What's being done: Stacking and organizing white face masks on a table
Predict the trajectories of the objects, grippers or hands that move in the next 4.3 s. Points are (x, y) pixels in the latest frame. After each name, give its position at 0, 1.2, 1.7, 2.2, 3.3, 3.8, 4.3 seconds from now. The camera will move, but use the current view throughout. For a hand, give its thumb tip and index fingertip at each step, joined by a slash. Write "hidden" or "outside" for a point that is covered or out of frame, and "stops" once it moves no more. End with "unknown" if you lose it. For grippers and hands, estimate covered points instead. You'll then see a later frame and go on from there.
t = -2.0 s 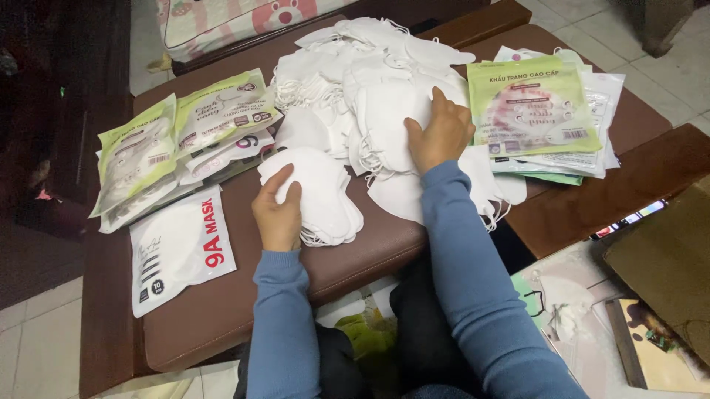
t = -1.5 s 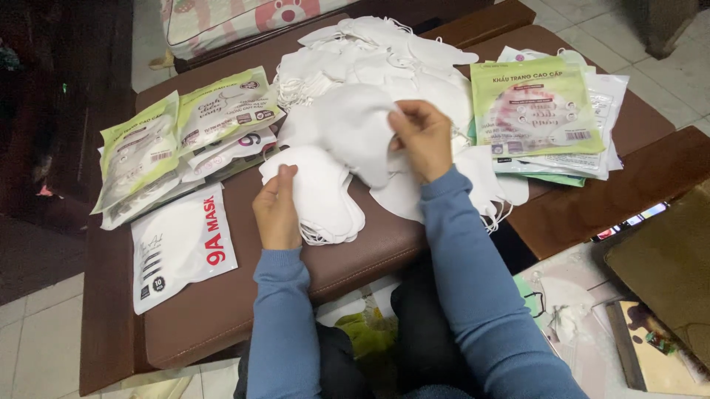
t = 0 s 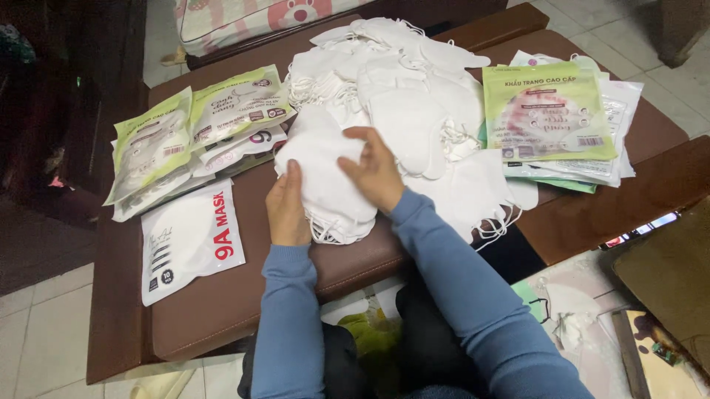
stack of white face masks: (333, 205) (328, 195) stops
white face mask: (405, 124) (377, 127) (325, 187) hidden hidden hidden hidden
white face mask: hidden hidden (395, 119) (403, 127) (327, 183) hidden hidden
white face mask: hidden hidden hidden hidden (395, 125) (398, 125) (324, 176)
left hand: (296, 154)/(310, 158) (308, 167)/(309, 163) (308, 167)/(306, 170) (310, 168)/(308, 171) (311, 166)/(310, 169) (300, 170)/(285, 165) (316, 159)/(308, 157)
right hand: (343, 160)/(350, 131) (405, 112)/(409, 101) (389, 118)/(396, 103) (432, 116)/(438, 104) (409, 112)/(420, 96) (427, 102)/(430, 99) (347, 144)/(351, 137)

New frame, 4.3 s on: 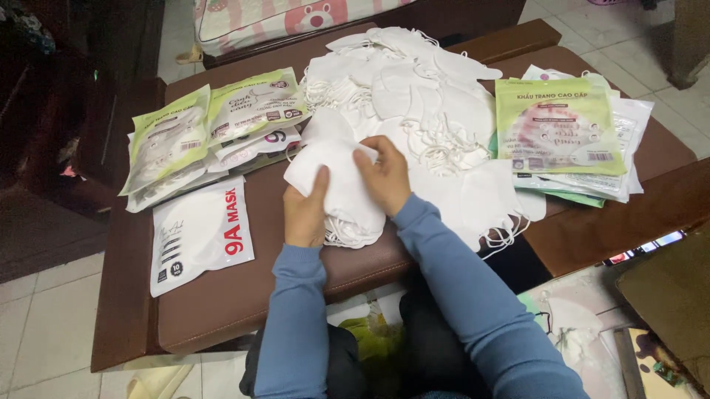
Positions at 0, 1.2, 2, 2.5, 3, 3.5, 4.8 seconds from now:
stack of white face masks: (338, 194) (314, 188) (274, 185) (265, 186) (272, 189) (265, 196) (332, 205)
bundle of white face masks: hidden hidden (323, 221) (402, 133) (422, 136) stops
white face mask: hidden hidden hidden (343, 211) (339, 214) (340, 181) (321, 135)
left hand: (330, 162)/(321, 160) (299, 170)/(274, 163) (251, 186)/(244, 172) (242, 186)/(234, 177) (250, 189)/(242, 177) (249, 194)/(242, 181) (315, 192)/(313, 178)
right hand: (359, 149)/(363, 142) (357, 157)/(352, 148) (313, 218)/(327, 158) (399, 130)/(439, 79) (326, 194)/(324, 167) (350, 173)/(354, 155) (444, 123)/(456, 109)

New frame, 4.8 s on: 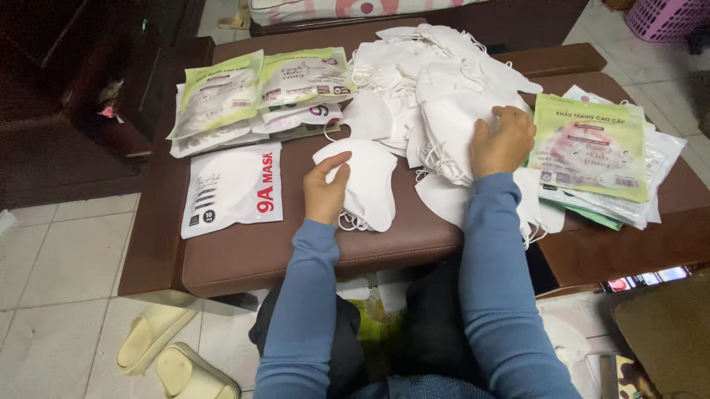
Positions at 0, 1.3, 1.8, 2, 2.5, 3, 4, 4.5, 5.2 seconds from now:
white face mask: (458, 127) (360, 180) hidden hidden hidden hidden hidden hidden hidden
white face mask: hidden (459, 130) (430, 141) (378, 171) (359, 179) hidden hidden hidden hidden
white face mask: hidden hidden hidden hidden (457, 129) (456, 129) (453, 121) (360, 175) hidden
left hand: (348, 167)/(348, 153) (348, 167)/(348, 151) (341, 150)/(344, 150) (338, 152)/(342, 154) (345, 164)/(327, 144) (347, 166)/(351, 154) (346, 162)/(347, 152) (349, 157)/(346, 157) (348, 165)/(347, 149)
right hand: (481, 124)/(495, 112) (466, 130)/(495, 111) (465, 118)/(472, 110) (403, 143)/(409, 134) (461, 128)/(492, 107) (460, 134)/(491, 114) (484, 114)/(491, 106) (383, 152)/(390, 137) (472, 133)/(488, 118)

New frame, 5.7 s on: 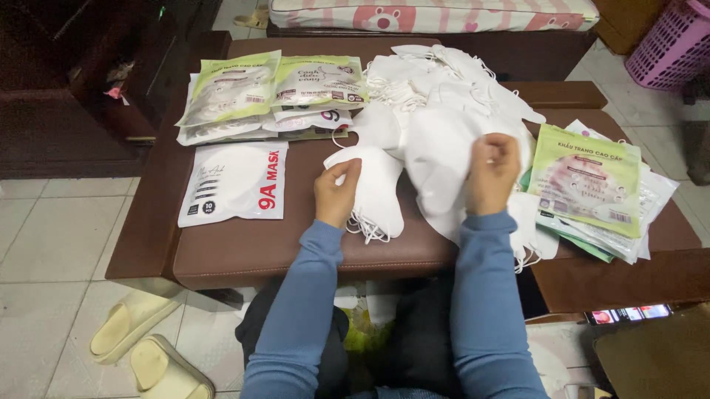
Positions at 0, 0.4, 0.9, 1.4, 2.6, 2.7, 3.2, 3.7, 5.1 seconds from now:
stack of white face masks: (369, 191) (371, 193) (371, 195) (370, 195) (373, 201) (376, 206) (367, 195) (371, 178) (360, 188)
white face mask: (442, 155) (373, 191) hidden hidden hidden hidden hidden hidden hidden
white face mask: hidden hidden (465, 152) (442, 154) (373, 195) hidden hidden hidden hidden
white face mask: hidden hidden hidden hidden (414, 154) (385, 176) (365, 181) hidden hidden
left hand: (358, 165)/(359, 160) (364, 167)/(359, 166) (361, 175)/(364, 160) (359, 164)/(359, 161) (343, 157)/(359, 162) (343, 150)/(361, 156) (345, 170)/(318, 144) (322, 150)/(350, 157) (334, 156)/(352, 156)
right hand: (484, 141)/(489, 135) (416, 156)/(419, 151) (474, 156)/(496, 143) (462, 146)/(487, 127) (449, 148)/(450, 131) (419, 157)/(417, 144) (390, 192)/(393, 139) (375, 193)/(378, 179) (369, 192)/(371, 182)

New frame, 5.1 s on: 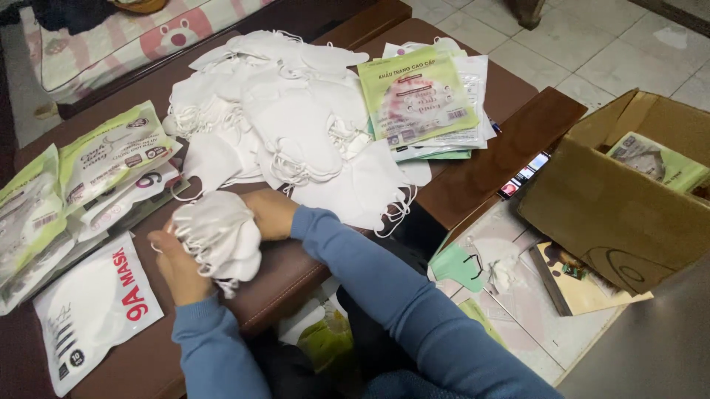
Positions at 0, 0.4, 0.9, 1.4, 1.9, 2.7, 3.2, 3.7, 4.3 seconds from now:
stack of white face masks: (219, 235) (215, 226) (225, 231) (221, 223) (205, 221) (192, 226) stops
left hand: (152, 233)/(187, 212) (145, 238)/(188, 210) (178, 221)/(198, 214) (244, 261)/(214, 210) (226, 231)/(191, 202) (199, 229)/(202, 212) (196, 235)/(199, 218) (195, 234)/(197, 217) (194, 225)/(195, 207)
right hand: (235, 231)/(234, 218) (241, 224)/(240, 216) (241, 225)/(244, 218) (250, 250)/(249, 238) (243, 247)/(237, 222) (239, 214)/(224, 199) (240, 208)/(226, 190) (239, 208)/(232, 199) (235, 194)/(233, 198)

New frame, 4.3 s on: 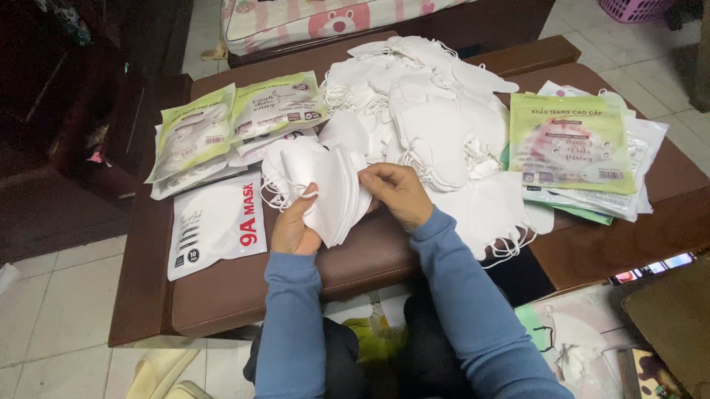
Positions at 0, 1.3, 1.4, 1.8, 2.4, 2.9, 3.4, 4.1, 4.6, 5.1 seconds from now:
right hand: (364, 175)/(357, 178) (358, 184)/(356, 159) (355, 184)/(356, 145) (358, 184)/(353, 172) (361, 183)/(353, 170) (357, 187)/(352, 156) (358, 190)/(353, 175) stops

